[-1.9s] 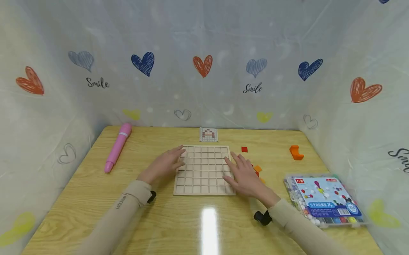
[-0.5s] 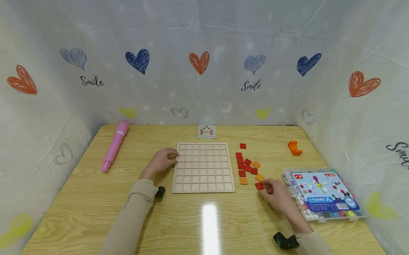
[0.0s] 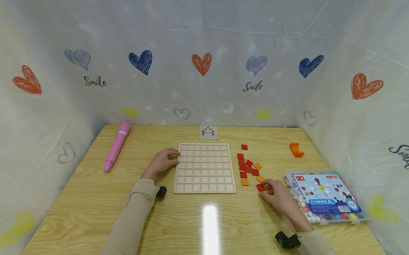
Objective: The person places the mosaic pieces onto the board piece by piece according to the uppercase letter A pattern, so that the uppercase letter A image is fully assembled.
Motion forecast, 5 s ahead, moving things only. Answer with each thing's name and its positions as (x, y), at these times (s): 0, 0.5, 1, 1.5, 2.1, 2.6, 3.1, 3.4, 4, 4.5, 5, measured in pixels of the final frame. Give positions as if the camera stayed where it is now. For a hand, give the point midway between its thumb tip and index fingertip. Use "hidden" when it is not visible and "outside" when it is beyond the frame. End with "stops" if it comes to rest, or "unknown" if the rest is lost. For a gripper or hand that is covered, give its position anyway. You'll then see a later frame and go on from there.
red square mosaic tile: (261, 188) (261, 189) (262, 190) (258, 188) (239, 169) (226, 156) (224, 151) (220, 150) (213, 148) (205, 148) (204, 147)
right hand: (259, 190) (257, 190) (260, 190) (255, 189) (236, 170) (224, 157) (222, 151) (218, 150) (212, 148) (203, 147) (203, 147)

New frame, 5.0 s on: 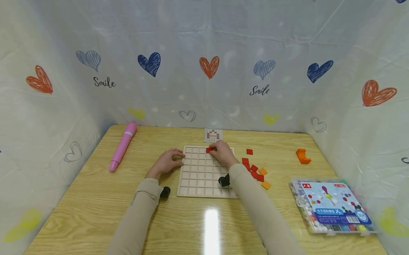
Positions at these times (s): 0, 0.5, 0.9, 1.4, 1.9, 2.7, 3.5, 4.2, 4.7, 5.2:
red square mosaic tile: (260, 178) (260, 178) (260, 178) (260, 178) (260, 178) (261, 178) (258, 179) (258, 179) (259, 178) (249, 163)
right hand: (207, 150) (208, 150) (208, 149) (222, 159) (252, 172) (261, 178) (256, 181) (257, 181) (257, 179) (248, 163)

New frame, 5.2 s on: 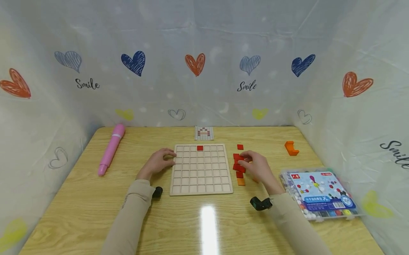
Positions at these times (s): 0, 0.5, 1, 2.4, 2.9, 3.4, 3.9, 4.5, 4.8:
red square mosaic tile: (240, 159) (217, 149) (197, 151) (192, 153) stops
right hand: (238, 159) (214, 149) (196, 151) (191, 154) (192, 151) (203, 152) (222, 170) (244, 179) (247, 176)

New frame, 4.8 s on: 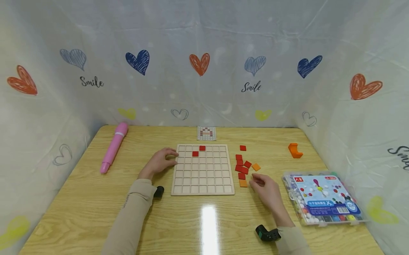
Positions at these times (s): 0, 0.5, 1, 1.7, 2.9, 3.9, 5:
red square mosaic tile: (245, 171) (245, 171) (245, 171) (245, 170) (245, 166) (224, 152) (211, 154)
right hand: (250, 178) (250, 173) (248, 171) (246, 171) (244, 166) (222, 152) (209, 153)

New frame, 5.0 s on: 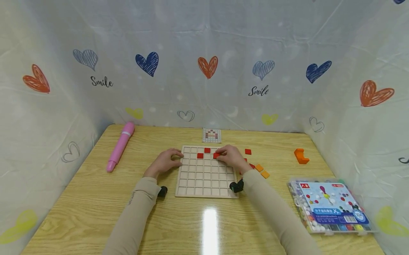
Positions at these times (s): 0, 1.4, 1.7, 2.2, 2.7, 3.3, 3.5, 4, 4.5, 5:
right hand: (214, 155) (216, 154) (226, 155) (246, 165) (249, 175) (244, 182) (249, 179) (246, 177) (244, 180) (244, 184)

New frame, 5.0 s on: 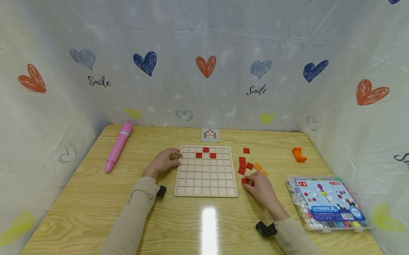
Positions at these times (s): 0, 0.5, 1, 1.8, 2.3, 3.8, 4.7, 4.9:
red square mosaic tile: (245, 181) (244, 177) (222, 160) (192, 161) stops
right hand: (243, 182) (242, 178) (221, 161) (191, 161) (189, 161) (228, 169) (244, 173) (244, 171)

